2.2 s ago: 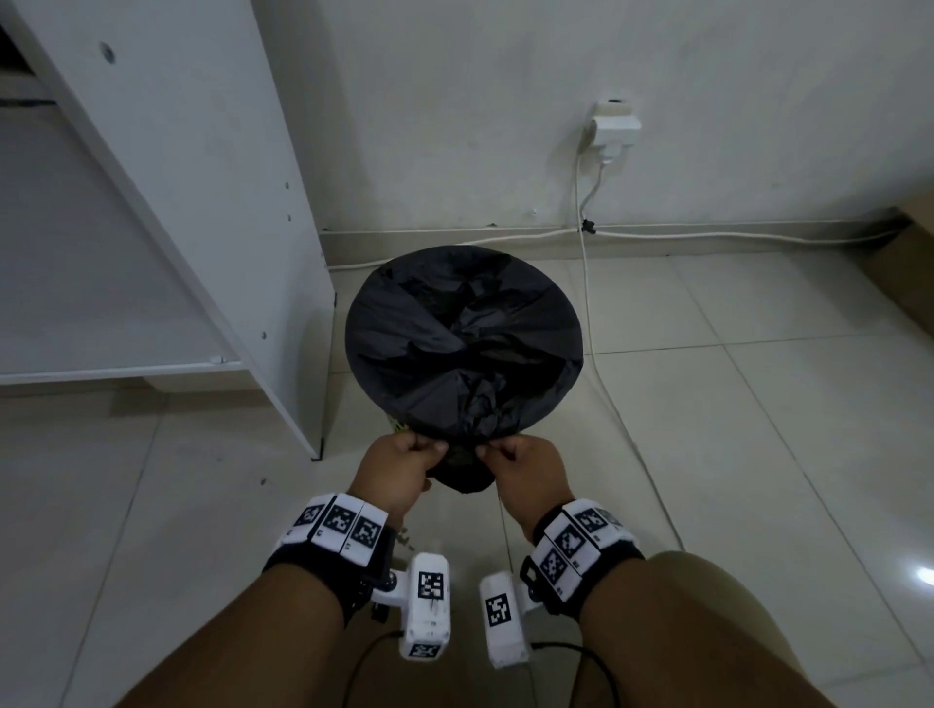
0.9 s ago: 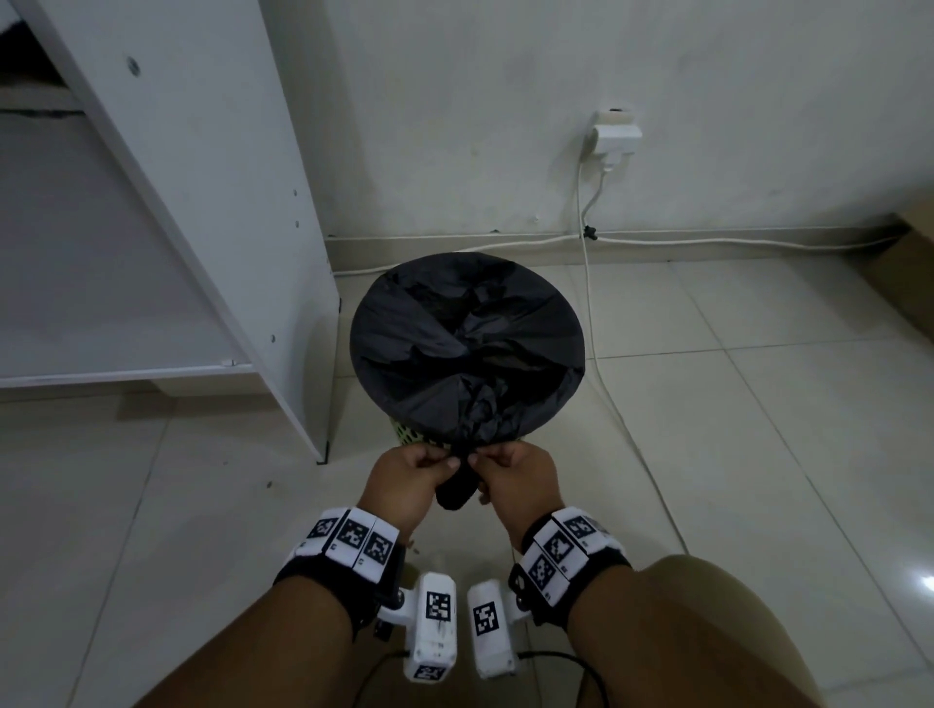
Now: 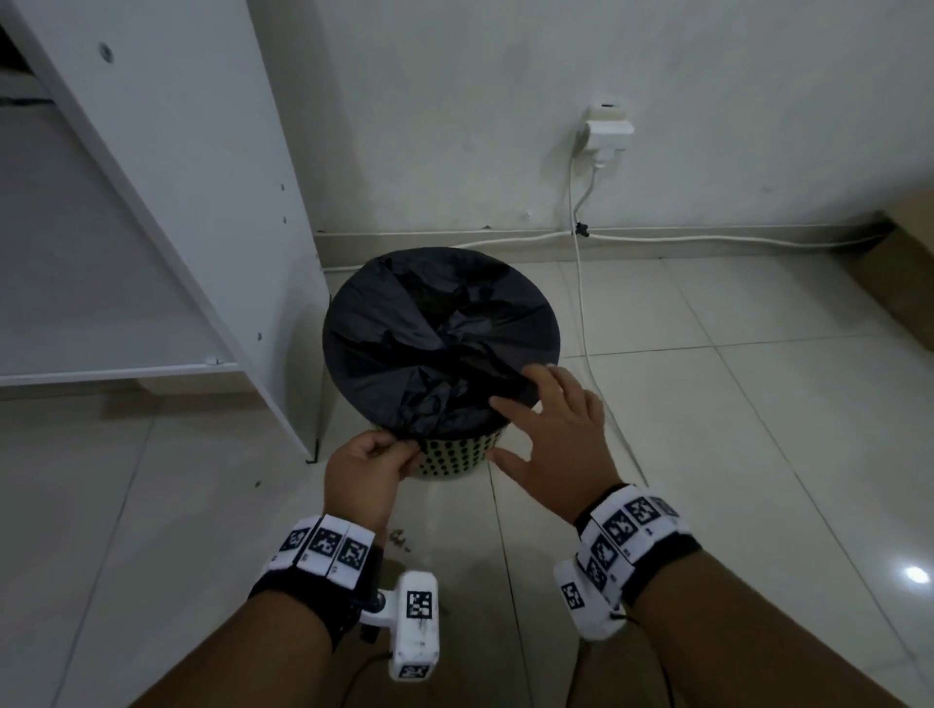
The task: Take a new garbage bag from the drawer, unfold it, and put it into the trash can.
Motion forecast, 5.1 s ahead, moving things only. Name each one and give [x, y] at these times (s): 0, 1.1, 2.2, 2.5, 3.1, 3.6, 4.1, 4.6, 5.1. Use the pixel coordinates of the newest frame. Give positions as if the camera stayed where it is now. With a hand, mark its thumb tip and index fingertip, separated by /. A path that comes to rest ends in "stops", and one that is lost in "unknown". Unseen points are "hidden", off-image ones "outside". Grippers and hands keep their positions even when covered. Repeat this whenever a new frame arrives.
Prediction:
black garbage bag: [441, 343] [451, 339] [475, 328] stops
green perforated trash can: [442, 368] [451, 362] [473, 352] stops
left hand: [411, 445]/[410, 449] [391, 426]/[390, 417] [419, 374]/[428, 391] [408, 373]/[419, 412] [410, 372]/[421, 410] [403, 369]/[406, 414] [413, 370]/[418, 398] [403, 369]/[411, 416] [406, 371]/[410, 405]
right hand: [492, 453]/[497, 406] [469, 442]/[475, 420] [481, 425]/[485, 414] stops

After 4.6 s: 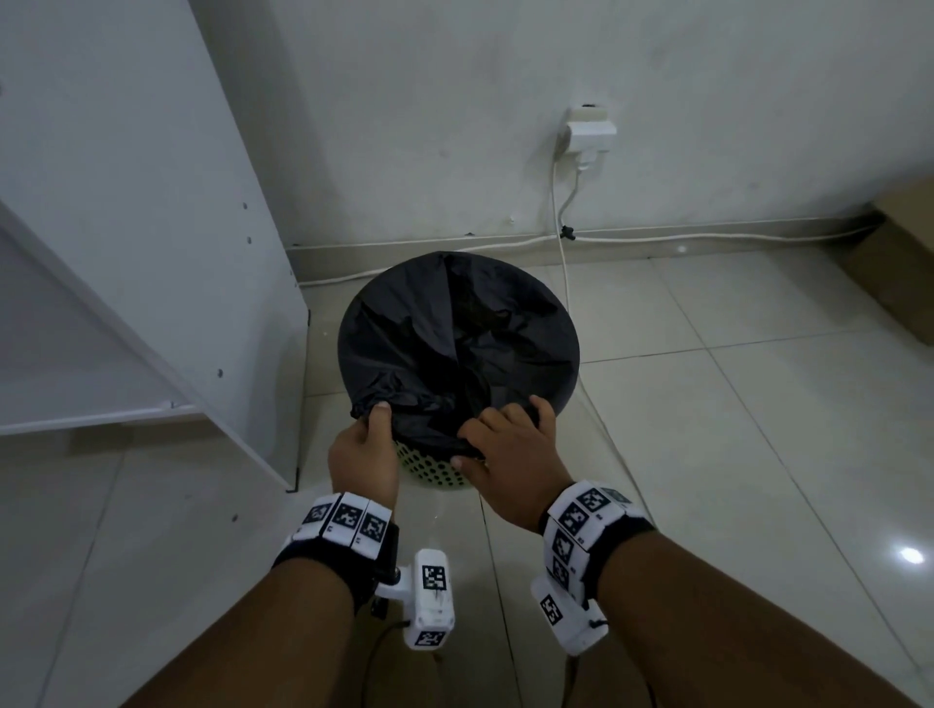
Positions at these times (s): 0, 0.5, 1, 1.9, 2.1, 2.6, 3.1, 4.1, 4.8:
left hand: [376, 402]/[386, 453] [379, 405]/[384, 440] [378, 408]/[388, 440] [387, 398]/[379, 405] [385, 395]/[374, 411] [382, 393]/[381, 396] [379, 399]/[388, 427] [380, 394]/[393, 428] [386, 376]/[383, 405]

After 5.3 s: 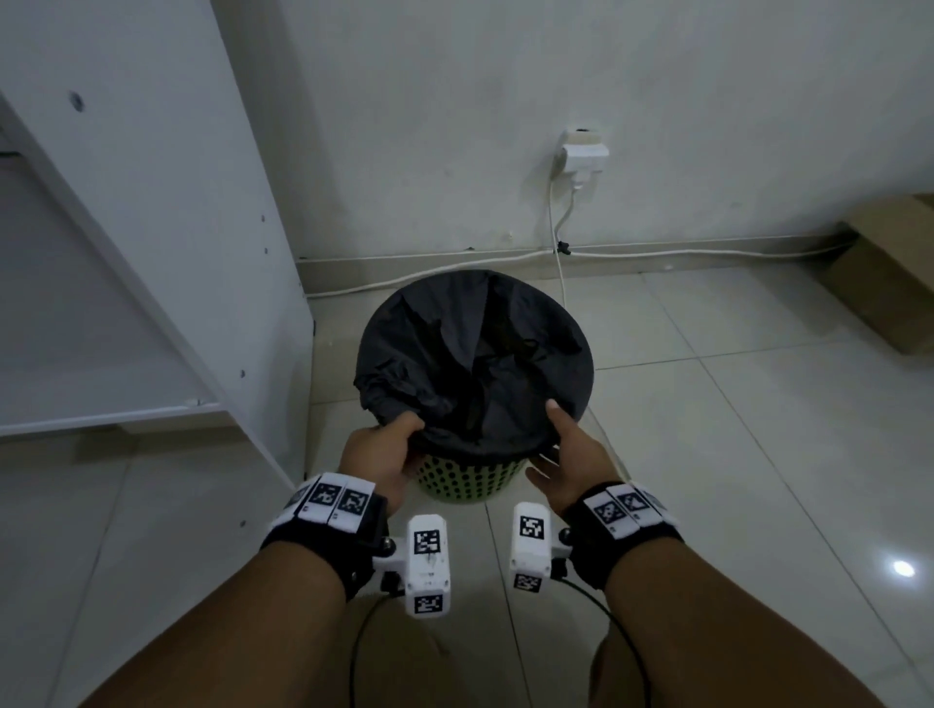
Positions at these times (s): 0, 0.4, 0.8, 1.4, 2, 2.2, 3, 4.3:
black garbage bag: [474, 366] [465, 370] [467, 375] [458, 375] [447, 377] [443, 378] [456, 387] [441, 382]
green perforated trash can: [473, 388] [464, 390] [467, 394] [456, 396] [447, 397] [444, 397] [456, 405] [442, 402]
left hand: [419, 424]/[421, 429] [426, 425]/[426, 427] [409, 429]/[410, 424] [416, 438]/[412, 438] [418, 439]/[414, 437] [405, 437]/[403, 431] [405, 449]/[404, 440] [395, 444]/[393, 435]
right hand: [540, 404]/[535, 427] [501, 424]/[505, 435] [538, 424]/[528, 433] [496, 445]/[497, 449] [475, 456]/[478, 453] [510, 430]/[505, 439] [518, 431]/[516, 442] [523, 419]/[516, 431]

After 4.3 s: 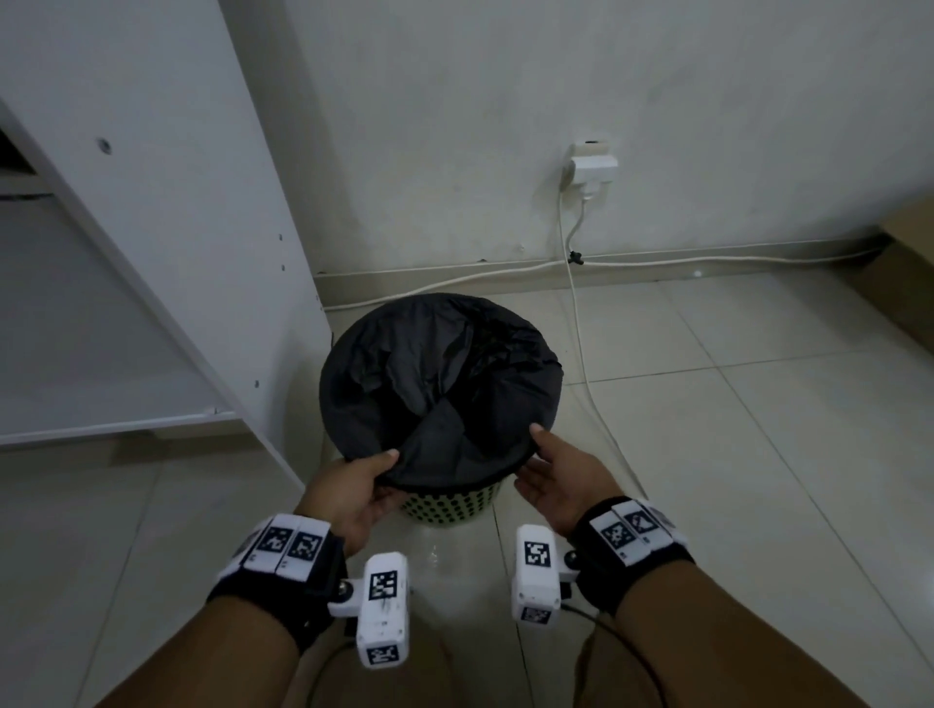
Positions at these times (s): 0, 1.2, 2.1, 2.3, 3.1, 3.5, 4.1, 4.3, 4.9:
black garbage bag: [442, 393] [450, 397] [466, 467] [456, 461] [436, 458] [437, 460] [444, 462] [431, 437] [412, 472]
green perforated trash can: [444, 412] [450, 406] [466, 470] [455, 464] [427, 449] [426, 446] [435, 448] [432, 440] [411, 469]
left hand: [397, 452]/[397, 444] [445, 491]/[434, 472] [350, 419]/[368, 425] [338, 423]/[366, 404] [317, 414]/[342, 381] [315, 418]/[339, 389] [331, 414]/[357, 385] [327, 392]/[356, 372] [475, 445]/[449, 409]
right hand: [523, 429]/[516, 441] [527, 457]/[527, 443] [568, 381]/[591, 373] [473, 414]/[472, 436] [432, 418]/[438, 438] [406, 423]/[429, 427] [409, 424]/[406, 443] [505, 405]/[537, 381] [531, 427]/[534, 407]

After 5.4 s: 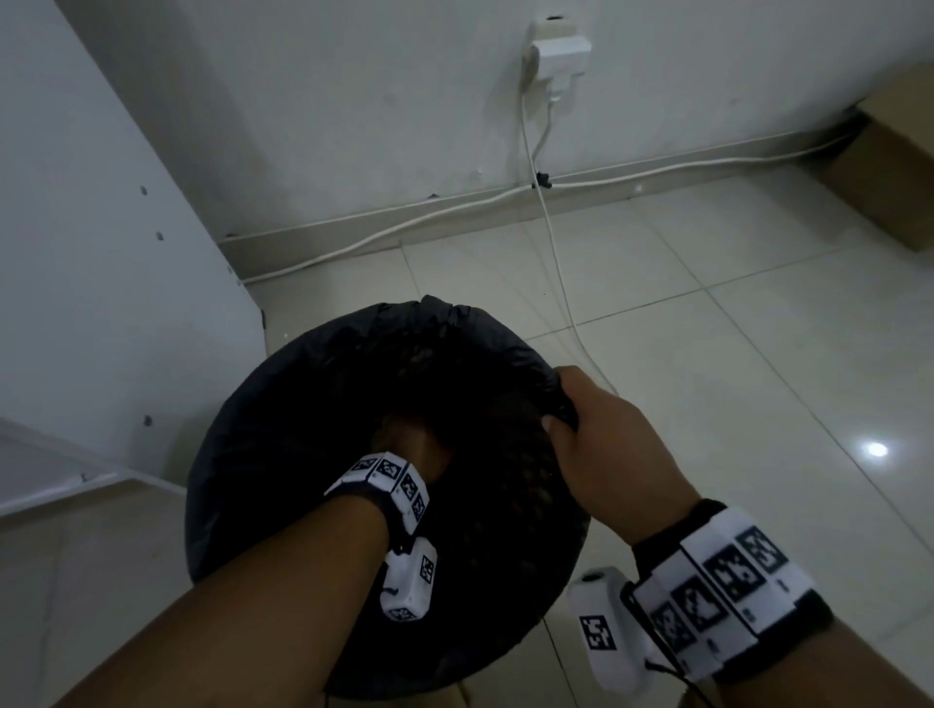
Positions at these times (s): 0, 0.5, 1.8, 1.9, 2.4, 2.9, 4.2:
black garbage bag: [394, 493] [395, 477] [425, 491] [431, 489] [423, 468] [426, 459] [370, 411]
green perforated trash can: [393, 496] [394, 483] [424, 498] [425, 498] [413, 472] [421, 464] [376, 437]
left hand: [442, 439]/[420, 428] [462, 428]/[448, 444] [248, 473]/[263, 424] [252, 482]/[263, 425] [249, 446]/[264, 397] [259, 424]/[281, 383] [243, 505]/[213, 448]
right hand: [548, 410]/[542, 394] [551, 402]/[547, 388] [370, 418]/[359, 439] [350, 394]/[325, 406] [429, 381]/[406, 375] [416, 381]/[401, 392] [504, 397]/[494, 388]

